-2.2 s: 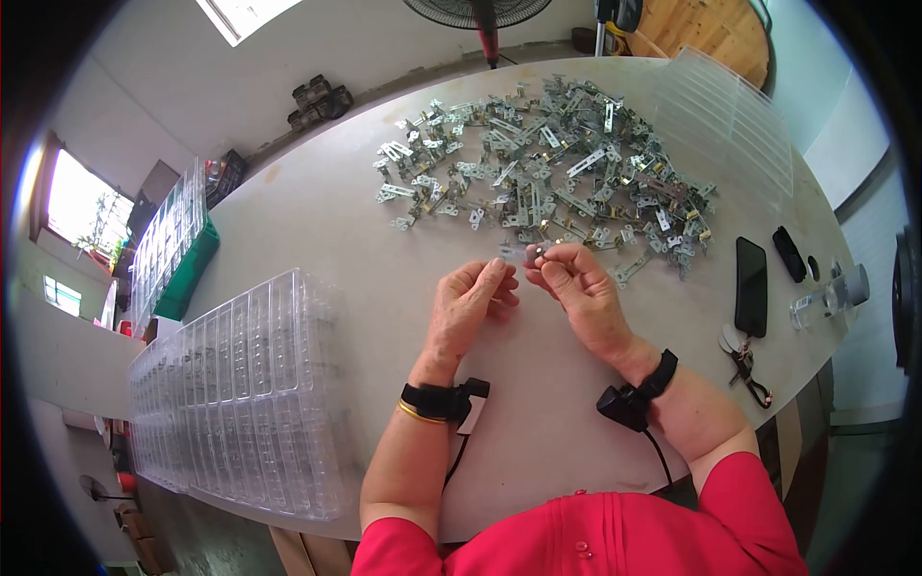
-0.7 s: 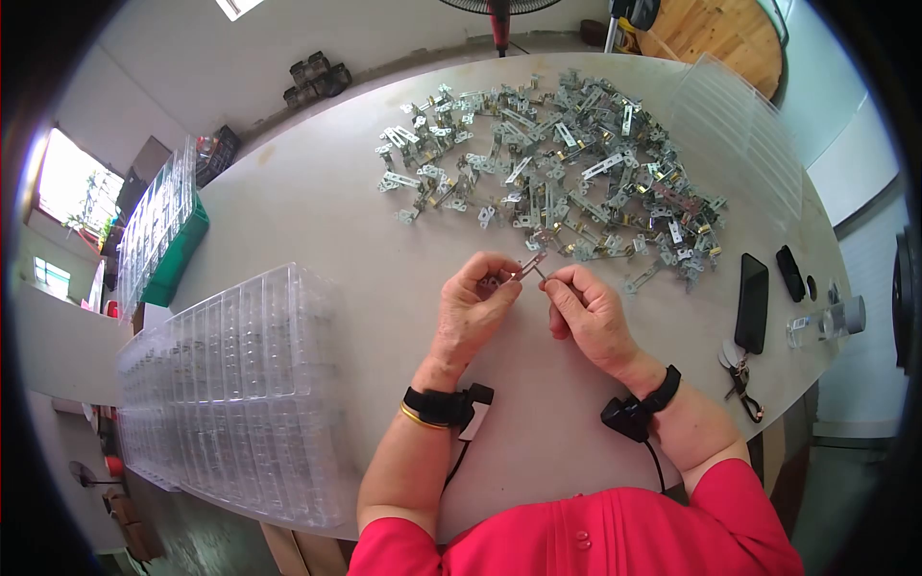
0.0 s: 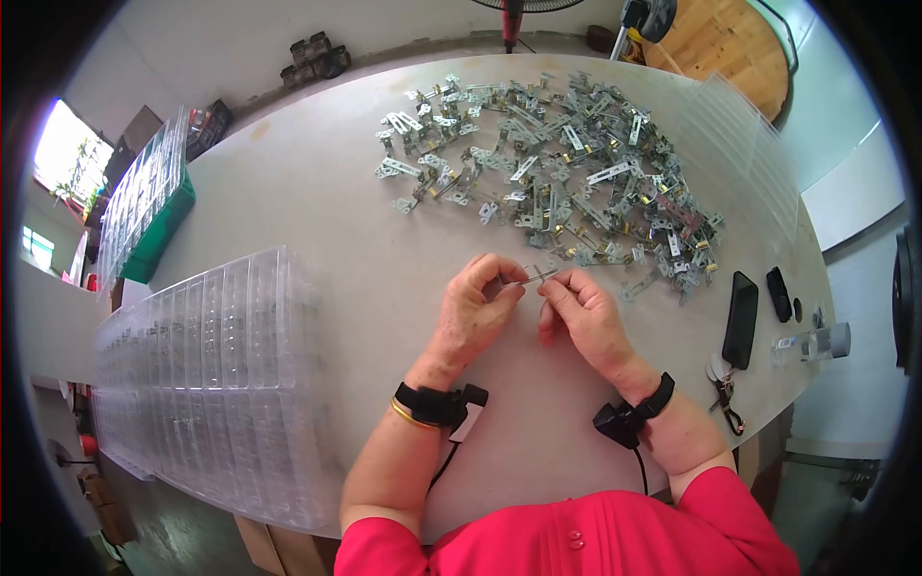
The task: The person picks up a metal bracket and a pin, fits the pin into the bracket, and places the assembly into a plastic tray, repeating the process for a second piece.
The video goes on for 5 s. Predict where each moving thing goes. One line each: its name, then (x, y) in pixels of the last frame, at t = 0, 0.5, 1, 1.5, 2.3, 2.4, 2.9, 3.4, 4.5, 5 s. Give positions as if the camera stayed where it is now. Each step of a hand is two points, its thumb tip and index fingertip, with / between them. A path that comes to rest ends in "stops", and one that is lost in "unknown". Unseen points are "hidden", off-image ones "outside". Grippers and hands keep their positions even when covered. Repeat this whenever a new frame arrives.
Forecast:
slotted metal bracket: (521, 282) (515, 267) (503, 265) (503, 279) (511, 271) (507, 256) (292, 205) (169, 333) hidden hidden
thin metal pin: (540, 274) (525, 297) (540, 303) (545, 305) (546, 299) stops
left hand: (518, 289)/(520, 279) (515, 279)/(512, 266) (513, 267)/(504, 264) (512, 283)/(500, 287) (503, 292)/(490, 287) (501, 277)/(487, 270) (285, 241)/(277, 243) (174, 345)/(168, 348) (157, 351)/(164, 354) (158, 353)/(162, 354)
right hand: (546, 288)/(540, 295) (535, 309)/(533, 318) (551, 313)/(545, 324) (557, 315)/(551, 327) (556, 308)/(553, 321) (557, 308)/(554, 321) stops

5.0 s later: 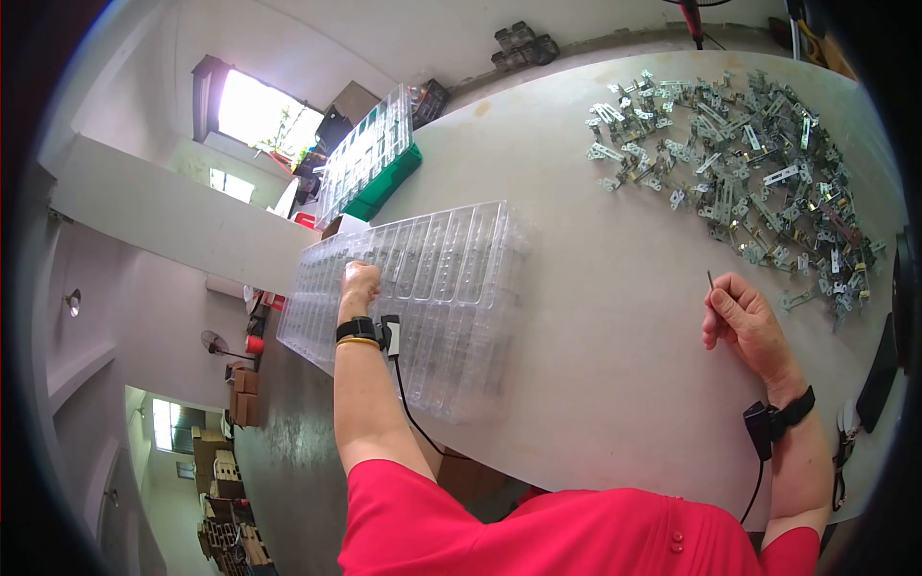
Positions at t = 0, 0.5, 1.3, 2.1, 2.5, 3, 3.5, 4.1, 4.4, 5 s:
thin metal pin: (710, 279) (710, 281) (711, 280) (712, 283) (711, 283) (711, 282) (720, 279) (726, 266) (726, 267) (729, 260)
slotted metal bracket: hidden hidden hidden hidden hidden (688, 160) (712, 257) (701, 275) (704, 277) (694, 254)
left hand: (371, 270)/(375, 272) (390, 278)/(383, 273) (404, 231)/(395, 226) (664, 184)/(668, 170) (663, 188)/(675, 175) (677, 185)/(686, 178) (702, 263)/(701, 270) (693, 279)/(687, 282) (703, 287)/(695, 281) (686, 254)/(689, 259)
right hand: (720, 288)/(713, 302) (720, 288)/(713, 302) (719, 290)/(714, 303) (720, 295)/(714, 308) (719, 297)/(713, 306) (720, 295)/(713, 307) (731, 292)/(723, 304) (734, 279)/(722, 286) (734, 278)/(722, 285) (740, 273)/(727, 282)

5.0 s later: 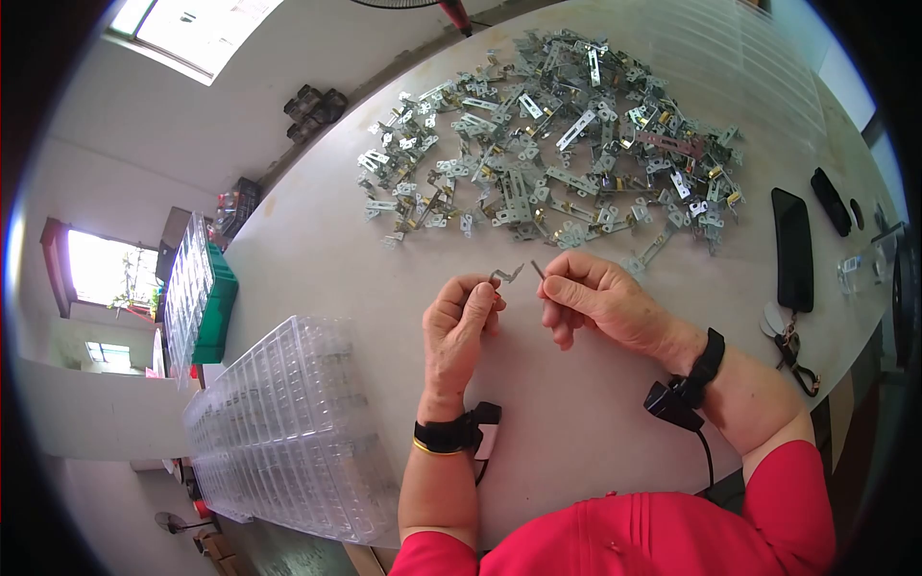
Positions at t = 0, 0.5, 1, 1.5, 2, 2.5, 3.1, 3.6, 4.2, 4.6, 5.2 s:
thin metal pin: (537, 269) (530, 290) (528, 291) (528, 283) (541, 271) (531, 293) (528, 291) (536, 284) hidden hidden (530, 300)
slotted metal bracket: (498, 278) (505, 283) (501, 282) (516, 293) (532, 308) (502, 289) (501, 292) (530, 309) (515, 299) (506, 282) (484, 304)
left hand: (487, 285)/(496, 285) (489, 287)/(498, 290) (491, 289)/(494, 290) (512, 298)/(508, 298) (520, 310)/(519, 309) (482, 290)/(491, 296) (490, 296)/(495, 296) (516, 311)/(513, 312) (498, 295)/(506, 300) (452, 293)/(495, 261) (459, 283)/(483, 281)
right hand: (555, 277)/(546, 293) (546, 297)/(544, 308) (547, 296)/(540, 287) (548, 292)/(536, 290) (555, 284)/(549, 295) (546, 300)/(542, 309) (543, 296)/(541, 307) (552, 292)/(544, 302) (544, 317)/(544, 312) (555, 284)/(551, 290) (541, 310)/(539, 321)

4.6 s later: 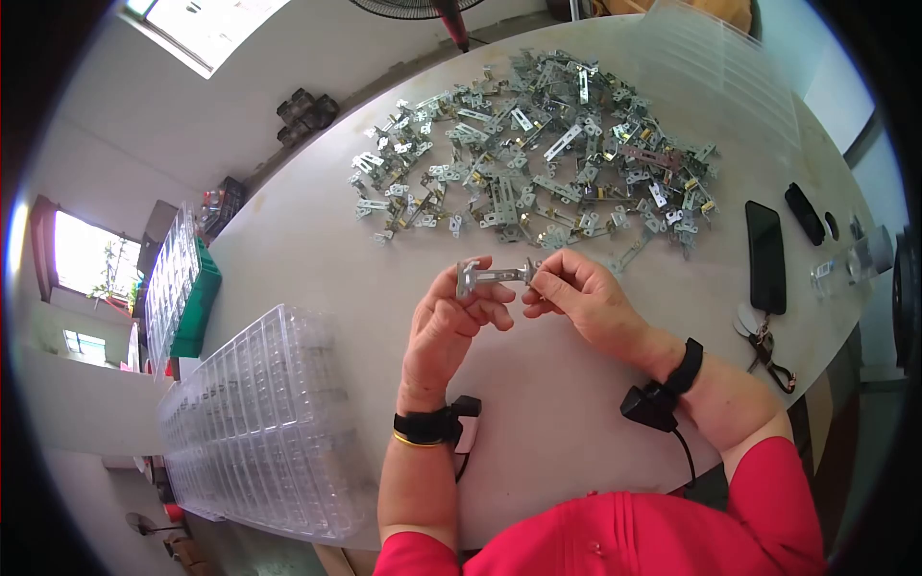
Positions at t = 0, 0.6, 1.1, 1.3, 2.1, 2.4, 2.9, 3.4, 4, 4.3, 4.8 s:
slotted metal bracket: (494, 275) (472, 296) (494, 290) (494, 290) (507, 296) (515, 305) (490, 291) (492, 291) (508, 299) (519, 308) (537, 319)
left hand: (444, 280)/(484, 256) (450, 274)/(472, 274) (484, 286)/(495, 299) (487, 286)/(492, 299) (504, 297)/(501, 303) (514, 305)/(509, 308) (478, 283)/(492, 300) (480, 285)/(489, 299) (501, 300)/(499, 306) (512, 310)/(505, 311) (527, 323)/(517, 318)
right hand: (540, 278)/(536, 285) (527, 302)/(523, 314) (530, 297)/(529, 304) (531, 298)/(529, 304) (531, 293)/(526, 292) (529, 300)/(530, 307) (536, 291)/(537, 300) (534, 296)/(533, 302) (535, 285)/(525, 295) (535, 287)/(525, 297) (533, 288)/(526, 288)

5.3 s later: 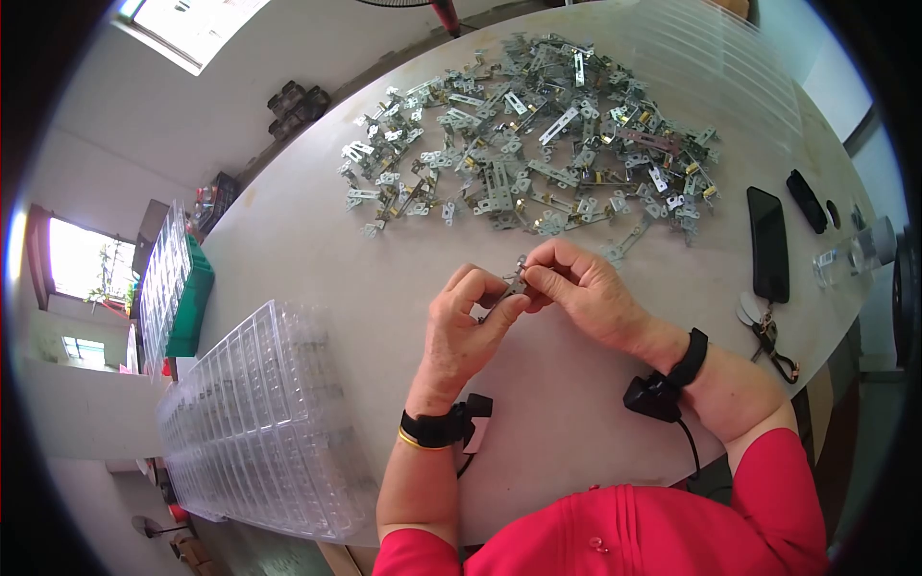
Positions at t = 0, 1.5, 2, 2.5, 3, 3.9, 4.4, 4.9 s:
slotted metal bracket: (509, 288) (509, 275) (480, 266) (484, 264) (471, 265) (235, 418) (229, 480) (249, 469)
left hand: (520, 295)/(503, 294) (510, 289)/(500, 274) (476, 274)/(471, 281) (482, 279)/(456, 278) (471, 282)/(456, 288) (231, 421)/(235, 425) (231, 487)/(234, 492) (251, 480)/(252, 487)

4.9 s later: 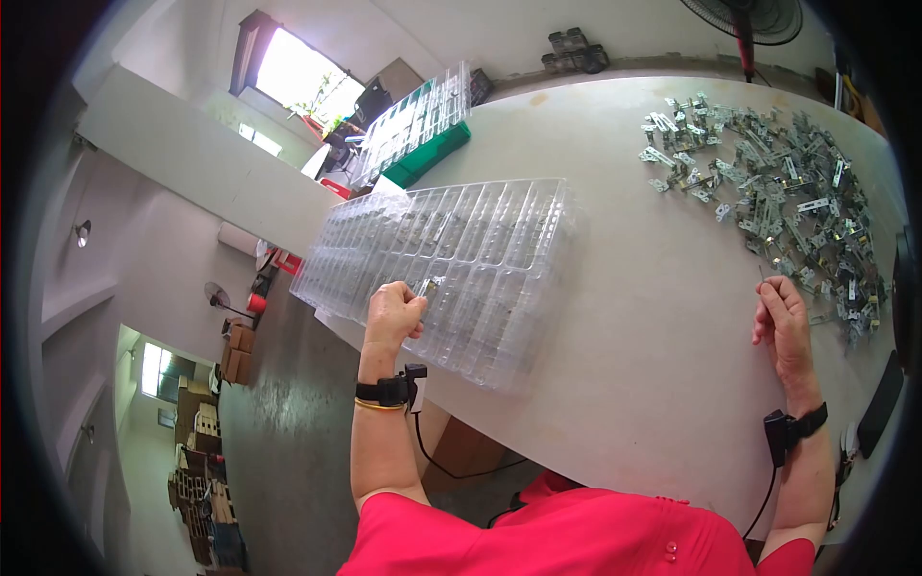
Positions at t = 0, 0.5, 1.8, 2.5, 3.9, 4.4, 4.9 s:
slotted metal bracket: hidden hidden (698, 182) (721, 194) (754, 252) stops
slotted metal bracket: hidden hidden hidden (729, 228) (764, 286) stops
left hand: (422, 299)/(416, 306) (423, 299)/(413, 304) (691, 184)/(689, 176) (712, 196)/(713, 195) (743, 257)/(745, 255) (742, 259)/(745, 256) (741, 263)/(742, 262)

